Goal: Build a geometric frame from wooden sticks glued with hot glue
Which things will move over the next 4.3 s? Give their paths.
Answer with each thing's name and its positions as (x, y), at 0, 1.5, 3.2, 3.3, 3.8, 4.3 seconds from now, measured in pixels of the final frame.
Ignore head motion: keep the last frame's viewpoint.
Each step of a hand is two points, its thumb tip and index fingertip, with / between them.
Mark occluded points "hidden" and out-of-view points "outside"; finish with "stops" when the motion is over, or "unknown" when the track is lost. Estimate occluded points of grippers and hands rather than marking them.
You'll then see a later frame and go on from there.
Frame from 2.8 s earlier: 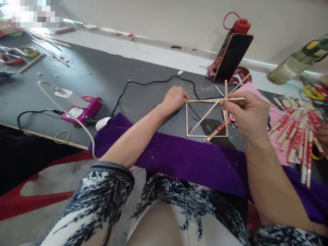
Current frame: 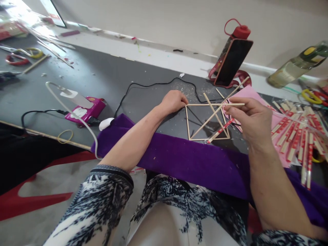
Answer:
blue hot glue gun: hidden hidden (273, 105) (276, 104) (271, 106) (265, 107)
right hand: (227, 110)/(230, 100) (239, 109)/(238, 104) (274, 113)/(275, 114) (276, 113)/(277, 113) (272, 111)/(270, 114) (269, 109)/(264, 114)

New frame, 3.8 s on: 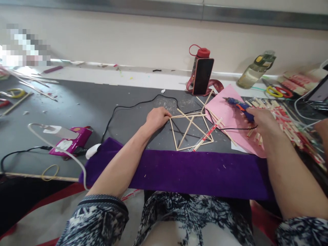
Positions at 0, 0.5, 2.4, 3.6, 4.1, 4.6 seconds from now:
blue hot glue gun: (242, 107) (237, 108) (256, 115) (193, 112) (190, 110) (188, 111)
right hand: (245, 111)/(244, 113) (242, 110)/(239, 114) (239, 126)/(238, 122) (191, 123)/(200, 131) (188, 121)/(196, 128) (185, 120)/(196, 126)

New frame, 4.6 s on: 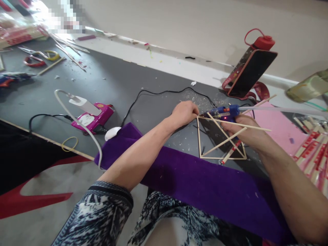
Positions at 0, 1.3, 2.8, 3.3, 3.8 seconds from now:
long wooden stick: (234, 124) (234, 124) (234, 129) (234, 130) (234, 131)
left hand: (194, 116)/(198, 116) (192, 113)/(191, 114) (198, 125)/(195, 124) stops
right hand: (219, 123)/(231, 133) (219, 124)/(229, 133) (218, 123)/(222, 129) (220, 124)/(225, 131) (219, 124)/(221, 128)

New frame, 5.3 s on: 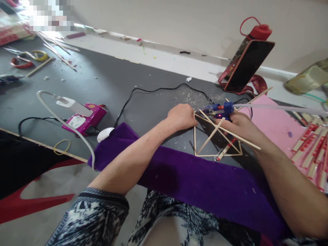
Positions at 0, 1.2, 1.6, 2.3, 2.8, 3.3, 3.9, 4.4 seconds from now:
left hand: (194, 123)/(191, 122) (189, 114)/(193, 109) (191, 114)/(196, 112) (193, 114)/(195, 113) (190, 114)/(192, 111) (193, 116)/(196, 107) stops
right hand: (216, 120)/(212, 118) (216, 121)/(215, 123) (216, 120)/(214, 122) (215, 121)/(214, 122) (216, 121)/(225, 130) (216, 121)/(220, 127) stops

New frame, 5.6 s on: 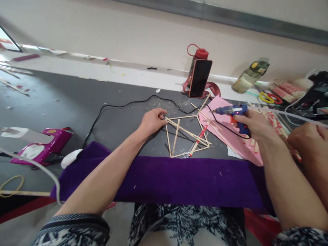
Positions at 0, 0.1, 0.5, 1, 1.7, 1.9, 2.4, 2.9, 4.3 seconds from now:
blue hot glue gun: (235, 112) (233, 112) (234, 113) (230, 112) (229, 115) stops
right hand: (232, 118)/(235, 117) (231, 116)/(233, 117) (233, 114)/(233, 116) (231, 113)/(235, 118) (215, 117)/(213, 120) (197, 123)/(193, 124) (172, 119)/(170, 121) (172, 120)/(171, 122) (209, 147)/(203, 141)

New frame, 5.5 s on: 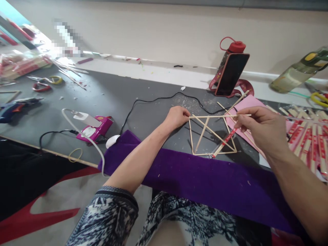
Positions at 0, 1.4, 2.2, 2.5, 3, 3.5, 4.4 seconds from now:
long wooden stick: (220, 116) (220, 105) stops
right hand: (236, 117)/(235, 115) (221, 101)/(217, 102) (221, 102)/(218, 103) stops

